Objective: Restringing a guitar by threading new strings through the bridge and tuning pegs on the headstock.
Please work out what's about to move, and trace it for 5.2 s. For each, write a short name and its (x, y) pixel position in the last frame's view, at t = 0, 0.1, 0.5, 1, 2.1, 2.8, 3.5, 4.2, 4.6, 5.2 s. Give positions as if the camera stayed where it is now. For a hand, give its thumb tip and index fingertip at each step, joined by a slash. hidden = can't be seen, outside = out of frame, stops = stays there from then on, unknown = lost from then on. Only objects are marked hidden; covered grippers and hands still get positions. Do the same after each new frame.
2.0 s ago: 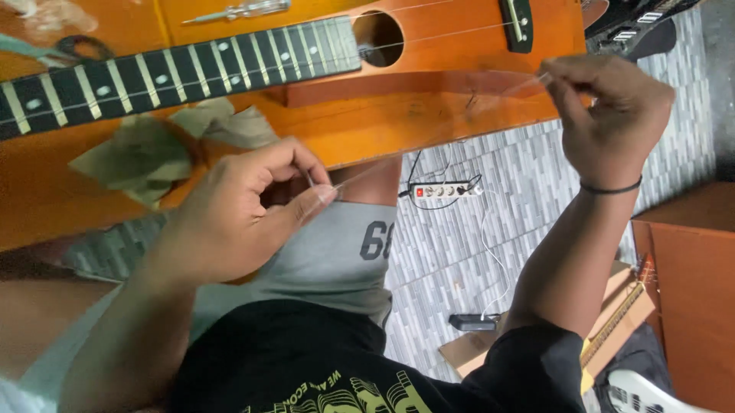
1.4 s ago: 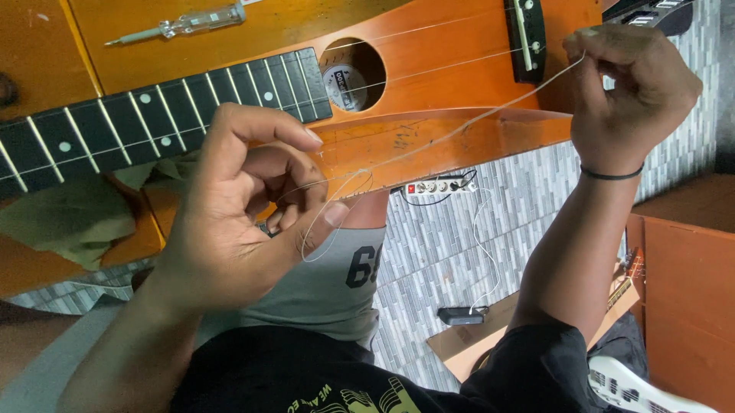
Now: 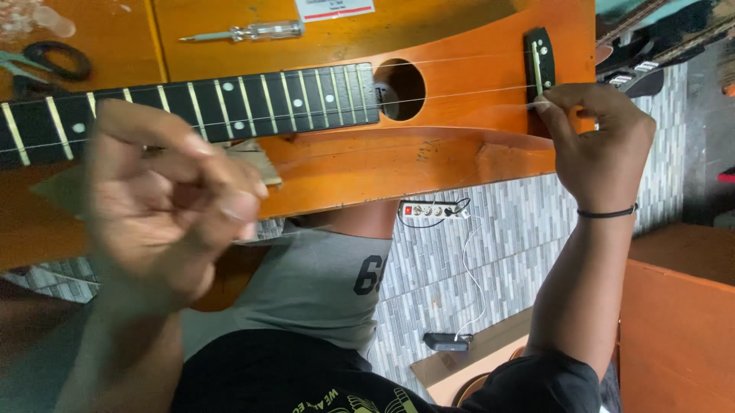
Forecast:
clear nylon guitar string: (396, 138) (386, 145) (353, 162) (162, 200) outside outside outside outside outside outside
left hand: (245, 192)/(199, 157) (189, 190)/(111, 145) (129, 222)/(31, 128) outside outside outside outside outside outside outside
right hand: (545, 101)/(548, 100) (548, 99)/(551, 96) (532, 104)/(526, 100) (303, 172)/(308, 164) outside outside outside outside outside outside

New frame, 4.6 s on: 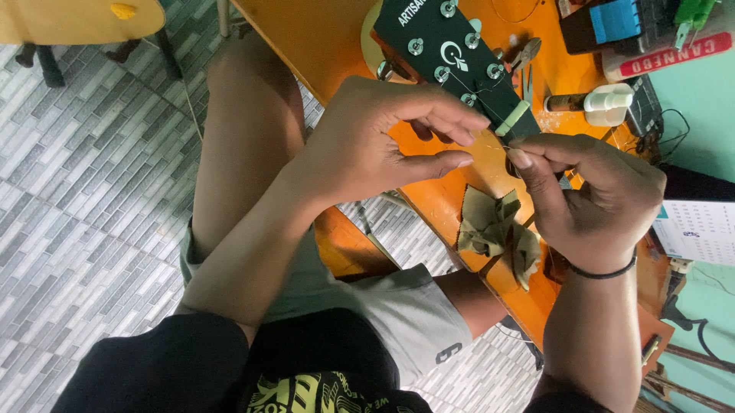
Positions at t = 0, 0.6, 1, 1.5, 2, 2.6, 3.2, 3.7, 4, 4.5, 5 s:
clear nylon guitar string: (496, 146) (492, 115) (491, 117) (473, 85) (452, 55) (464, 61) (445, 50) (458, 53) (451, 50) (438, 43) (439, 46)
left hand: (472, 167)/(483, 122) (459, 109)/(456, 107) (475, 111)/(466, 94) (461, 82)/(458, 75) (434, 61)/(425, 52) (427, 52)/(423, 44) (409, 39)/(411, 32) (418, 43)/(422, 43) (416, 41)/(418, 38) (414, 34)/(413, 28) (410, 44)/(404, 40)
right hand: (522, 146)/(525, 147) (521, 127)/(525, 120) (510, 122)/(516, 113) (481, 78)/(489, 72) (463, 73)/(473, 52) (483, 80)/(488, 65) (481, 65)/(485, 61) (490, 49)/(496, 52) (476, 54)/(482, 54) (461, 49)/(466, 41) (463, 46)/(470, 48)

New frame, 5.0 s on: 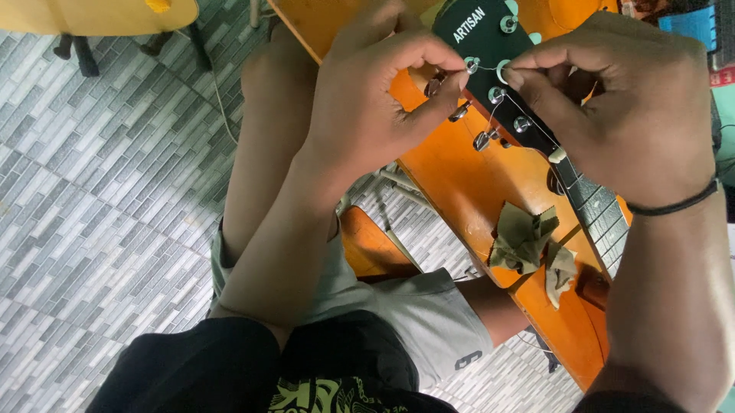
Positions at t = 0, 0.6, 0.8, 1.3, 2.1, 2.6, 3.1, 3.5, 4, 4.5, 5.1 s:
clear nylon guitar string: (490, 69) (489, 67) (489, 66) (492, 64) (502, 83) (497, 83) (502, 86) (494, 85) (515, 91) (535, 128) (537, 124)
left hand: (460, 69)/(455, 67) (454, 66)/(456, 58) (461, 69)/(460, 60) (449, 98)/(409, 78) (482, 80)/(477, 78) (487, 90)/(480, 84) (491, 92)/(476, 100) (488, 100)/(478, 63) (490, 79)/(478, 76) (512, 132)/(478, 136) (512, 124)/(477, 135)
right hand: (515, 67)/(522, 68) (512, 63)/(519, 69) (512, 63)/(520, 68) (519, 57)/(522, 61) (525, 69)/(531, 73) (514, 63)/(524, 70) (516, 75)/(528, 71) (510, 69)/(513, 73) (521, 99)/(531, 87) (565, 130)/(569, 123) (566, 124)/(562, 120)

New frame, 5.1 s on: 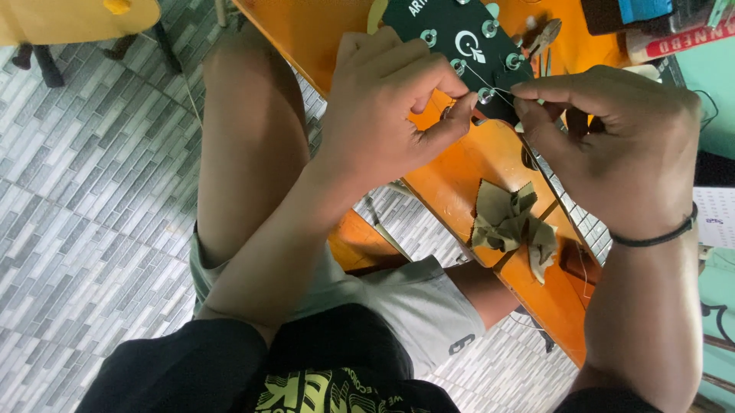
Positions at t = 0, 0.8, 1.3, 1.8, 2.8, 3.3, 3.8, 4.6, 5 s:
clear nylon guitar string: (500, 93) (458, 46) (456, 44) (487, 65) (642, 340) (663, 349) (649, 330) (632, 347) (637, 348)
left hand: (473, 94)/(440, 107) (442, 43)/(429, 48) (441, 33)/(421, 42) (445, 37)/(420, 53) (662, 312)/(652, 301) (673, 369)/(674, 368) (646, 302)/(638, 292) (659, 334)/(641, 333) (667, 346)/(645, 341)
right hand: (529, 92)/(524, 88) (474, 44)/(477, 40) (475, 40)/(479, 33) (514, 85)/(527, 66) (643, 360)/(641, 350) (643, 390)/(647, 381) (669, 369)/(674, 374) (680, 368)/(682, 379) (683, 361)/(680, 367)

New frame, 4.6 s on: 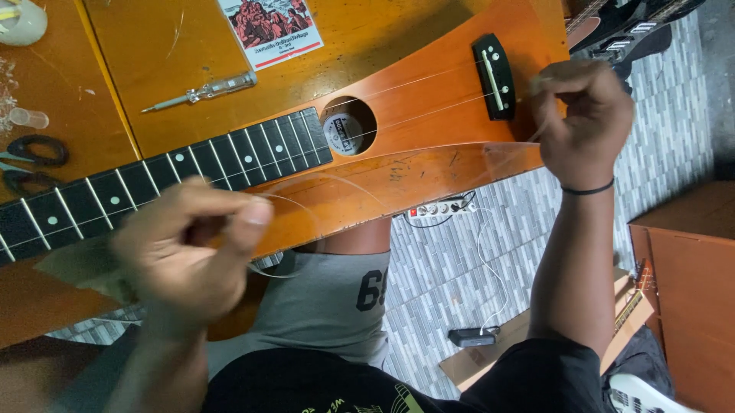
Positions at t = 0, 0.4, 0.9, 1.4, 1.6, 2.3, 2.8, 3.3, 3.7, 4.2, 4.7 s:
clear nylon guitar string: (362, 189) (382, 175) (378, 164) (378, 170) (379, 175) (246, 174) outside outside outside outside outside
left hand: (259, 206)/(253, 224) (292, 200)/(288, 213) (276, 189)/(272, 206) (272, 191)/(268, 209) (275, 195)/(274, 211) (74, 269)/(87, 262) outside outside outside outside outside
right hand: (539, 79)/(545, 94) (529, 69)/(537, 78) (522, 67)/(529, 79) (506, 92)/(509, 89) (503, 79)/(505, 81) (403, 143)/(404, 143) (35, 262)/(3, 219) outside outside outside outside

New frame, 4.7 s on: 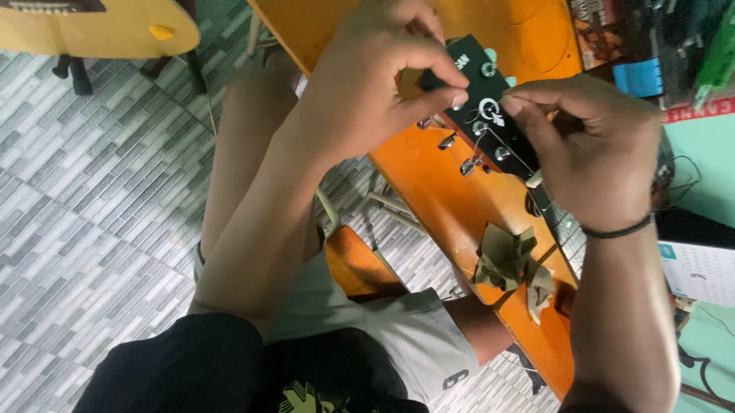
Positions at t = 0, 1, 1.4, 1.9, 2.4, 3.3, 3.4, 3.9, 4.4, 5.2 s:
clear nylon guitar string: (487, 98) (606, 273) (616, 398) outside outside outside outside outside outside (676, 408)
left hand: (468, 93)/(459, 78) (582, 178)/(574, 174) (504, 131)/(556, 114) outside outside outside outside outside outside outside
right hand: (517, 98)/(517, 98) (655, 344)/(642, 337) outside outside outside outside outside outside outside (674, 411)/(681, 409)

